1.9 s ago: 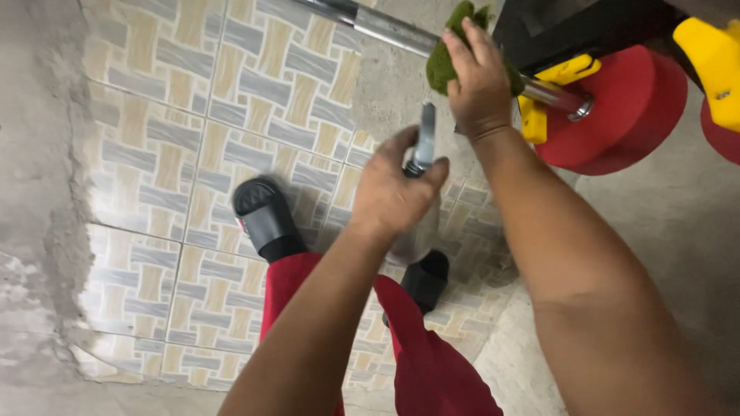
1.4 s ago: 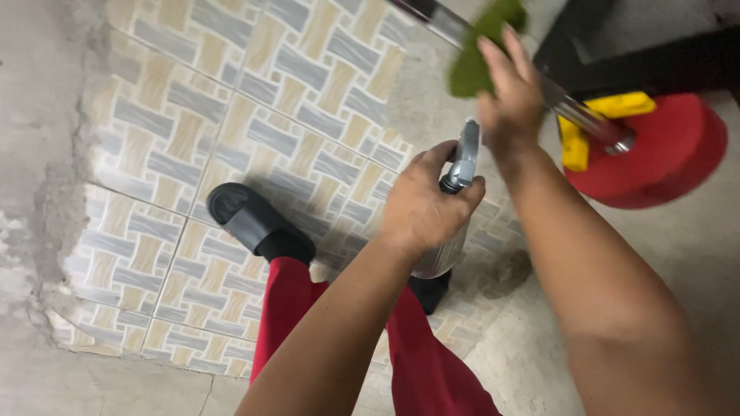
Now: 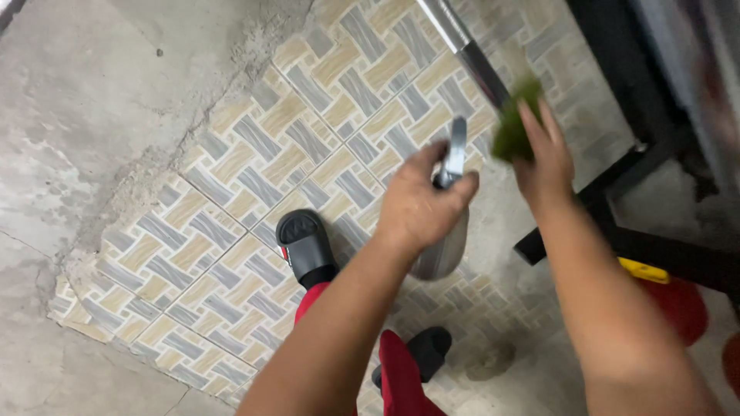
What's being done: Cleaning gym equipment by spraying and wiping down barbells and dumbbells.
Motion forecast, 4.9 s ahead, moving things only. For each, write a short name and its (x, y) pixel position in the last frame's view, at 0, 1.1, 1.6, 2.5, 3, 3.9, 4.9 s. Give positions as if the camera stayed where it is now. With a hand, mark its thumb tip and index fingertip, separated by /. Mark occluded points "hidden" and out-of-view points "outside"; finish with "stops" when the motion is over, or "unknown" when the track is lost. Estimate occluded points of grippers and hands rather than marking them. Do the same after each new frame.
gray spray bottle: (443, 220) (433, 409) (313, 361) (333, 74) (313, 68) outside hidden
green cleaning cloth: (517, 119) (517, 241) (421, 101) outside outside outside hidden
left hand: (472, 179)/(440, 143) (464, 354)/(423, 285) (337, 279)/(310, 206) outside outside unknown
right hand: (519, 158)/(522, 105) (526, 237)/(539, 211) (435, 95)/(419, 39) outside outside outside unknown

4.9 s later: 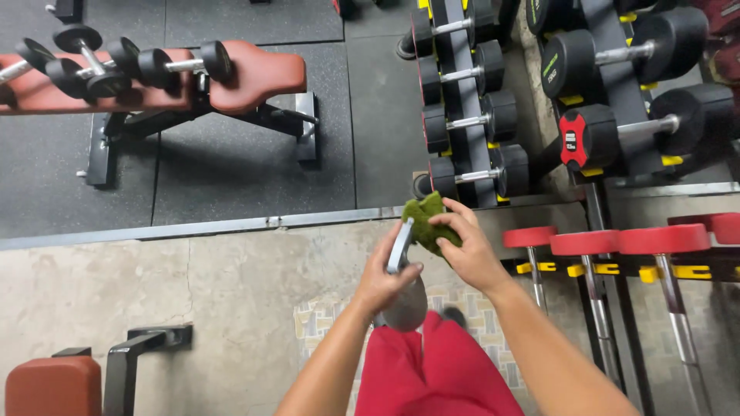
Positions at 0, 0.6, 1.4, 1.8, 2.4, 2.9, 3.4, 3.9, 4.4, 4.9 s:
gray spray bottle: (404, 291) (442, 202) (383, 95) (368, 77) (422, 78) (407, 66) (398, 71) (409, 70) (408, 78) (405, 108)
green cleaning cloth: (430, 222) (481, 150) (450, 46) (439, 64) (465, 102) (464, 132) (439, 132) (431, 118) (423, 121) (449, 162)
left hand: (420, 268)/(400, 221) (461, 169)/(471, 152) (400, 62)/(409, 78) (393, 52)/(399, 71) (449, 74)/(456, 83) (431, 76)/(437, 77) (416, 87)/(424, 89) (425, 85)/(433, 92) (424, 93)/(429, 100) (424, 121)/(429, 124)
right hand: (441, 242)/(434, 223) (487, 147)/(484, 126) (447, 41)/(458, 31) (443, 58)/(470, 51) (482, 98)/(470, 93) (477, 126)/(478, 141) (435, 128)/(447, 143) (423, 116)/(438, 123) (413, 120)/(429, 125) (437, 151)/(441, 153)

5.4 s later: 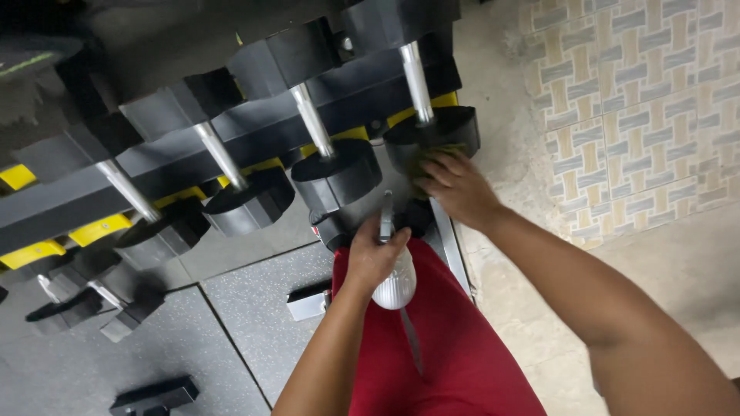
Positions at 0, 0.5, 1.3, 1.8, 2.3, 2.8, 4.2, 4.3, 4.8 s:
gray spray bottle: (392, 267) (400, 256) (354, 220) (355, 198) (389, 165) (407, 135) (387, 162) (388, 159) (386, 155)
green cleaning cloth: (435, 164) (438, 171) (463, 129) (453, 136) (454, 140) (469, 136) (426, 79) (435, 70) (445, 64)
left hand: (406, 232)/(392, 214) (414, 222)/(407, 201) (396, 207)/(392, 175) (396, 186)/(395, 165) (435, 155)/(434, 140) (450, 134)/(446, 114) (424, 132)/(406, 124) (425, 128)/(407, 121) (421, 123)/(405, 122)
right hand: (434, 191)/(420, 180) (440, 198)/(429, 186) (475, 129)/(488, 123) (466, 123)/(492, 124) (437, 136)/(478, 132) (443, 146)/(487, 134) (417, 96)/(420, 87) (430, 93)/(431, 81) (445, 78)/(447, 55)

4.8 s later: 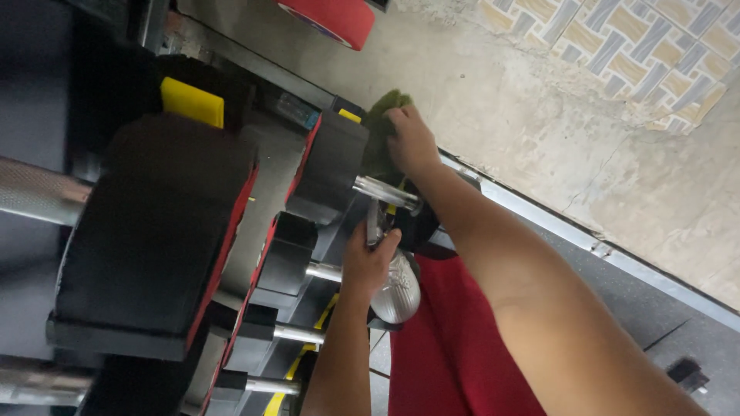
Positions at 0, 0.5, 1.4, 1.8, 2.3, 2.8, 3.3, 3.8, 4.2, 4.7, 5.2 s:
gray spray bottle: (391, 277) (377, 299) (354, 336) (350, 333) (350, 330) (356, 326) (364, 330) (360, 325) (359, 301) (386, 266) (391, 255)
green cleaning cloth: (384, 133) (411, 127) (386, 158) (379, 185) (377, 197) (382, 196) (395, 182) (402, 165) (346, 96) (368, 118) (365, 103)
left hand: (396, 231)/(387, 228) (384, 256)/(376, 250) (360, 295)/(353, 270) (354, 291)/(349, 269) (356, 287)/(348, 261) (364, 285)/(355, 260) (371, 287)/(362, 260) (364, 280)/(360, 258) (352, 253)/(346, 241) (380, 213)/(374, 208) (373, 203)/(364, 191)
right hand: (393, 143)/(379, 125) (431, 139)/(420, 117) (377, 191)/(378, 171) (357, 198)/(377, 160) (389, 198)/(394, 171) (356, 190)/(366, 153) (401, 190)/(408, 163) (385, 189)/(408, 142) (348, 116)/(363, 81) (372, 139)/(363, 104) (366, 121)/(365, 104)

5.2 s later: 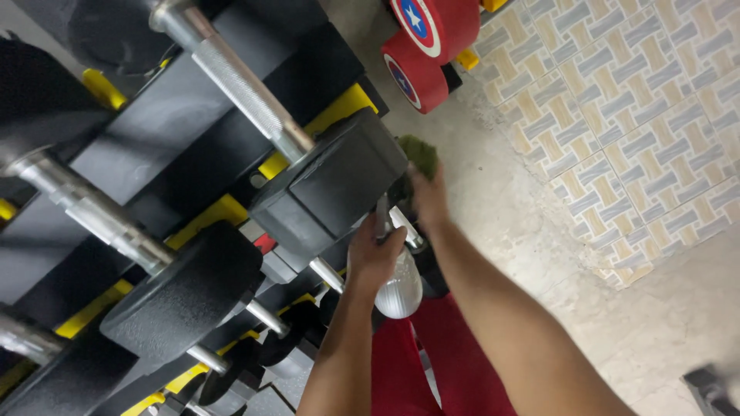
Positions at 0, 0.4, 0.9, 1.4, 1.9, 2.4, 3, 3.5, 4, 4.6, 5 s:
gray spray bottle: (395, 275) (376, 304) (373, 338) (362, 382) (366, 378) (378, 357) (388, 362) (395, 364) (392, 365) (391, 369) (397, 361)
green cleaning cloth: (419, 156) (418, 150) (361, 208) (336, 222) (335, 222) (335, 218) (343, 226) (329, 212) (323, 202) (367, 215) (347, 201)
left hand: (402, 229)/(395, 218) (381, 260)/(369, 249) (372, 295)/(365, 282) (357, 346)/(345, 318) (353, 342)/(339, 318) (364, 320)/(349, 296) (375, 326)/(355, 300) (380, 330)/(362, 304) (377, 331)/(356, 305) (378, 333)/(358, 306) (386, 324)/(369, 299)
right hand: (414, 169)/(417, 157) (404, 164)/(417, 141) (371, 217)/(365, 190) (357, 247)/(331, 218) (347, 228)/(337, 215) (353, 231)/(336, 217) (362, 226)/(345, 222) (341, 217)/(330, 208) (329, 205)/(330, 192) (392, 227)/(370, 213) (333, 187)/(335, 162)

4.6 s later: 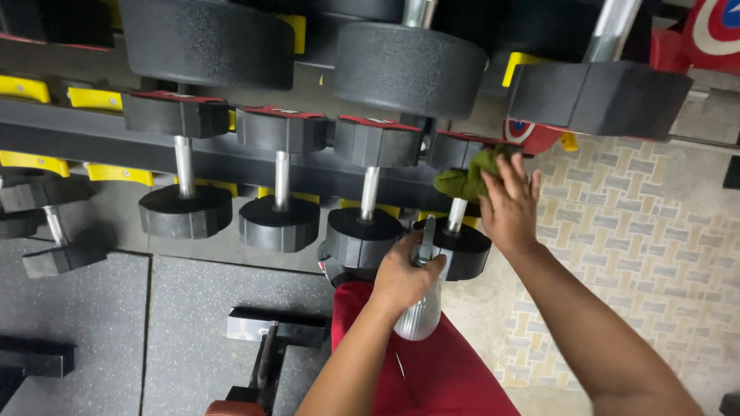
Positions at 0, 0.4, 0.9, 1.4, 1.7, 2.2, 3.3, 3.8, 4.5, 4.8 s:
gray spray bottle: (419, 296) (423, 294) (426, 299) (390, 312) (358, 327) (320, 334) (308, 319) (297, 332) (318, 357) (305, 370)
green cleaning cloth: (472, 174) (453, 154) (456, 161) (524, 147) (480, 205) (416, 229) (396, 230) (351, 236) (353, 260) (317, 258)
left hand: (441, 258)/(422, 231) (446, 259)/(428, 234) (453, 264)/(431, 237) (413, 276)/(398, 249) (387, 294)/(374, 264) (348, 304)/(341, 275) (334, 293)/(326, 264) (319, 302)/(310, 273) (324, 325)/(315, 295) (304, 337)/(296, 311)
right hand: (481, 198)/(477, 175) (456, 134)/(476, 118) (461, 156)/(482, 135) (529, 147)/(547, 150) (487, 218)/(506, 206) (409, 254)/(408, 245) (393, 221)/(406, 215) (354, 231)/(359, 217) (361, 281)/(350, 253) (337, 281)/(317, 268)

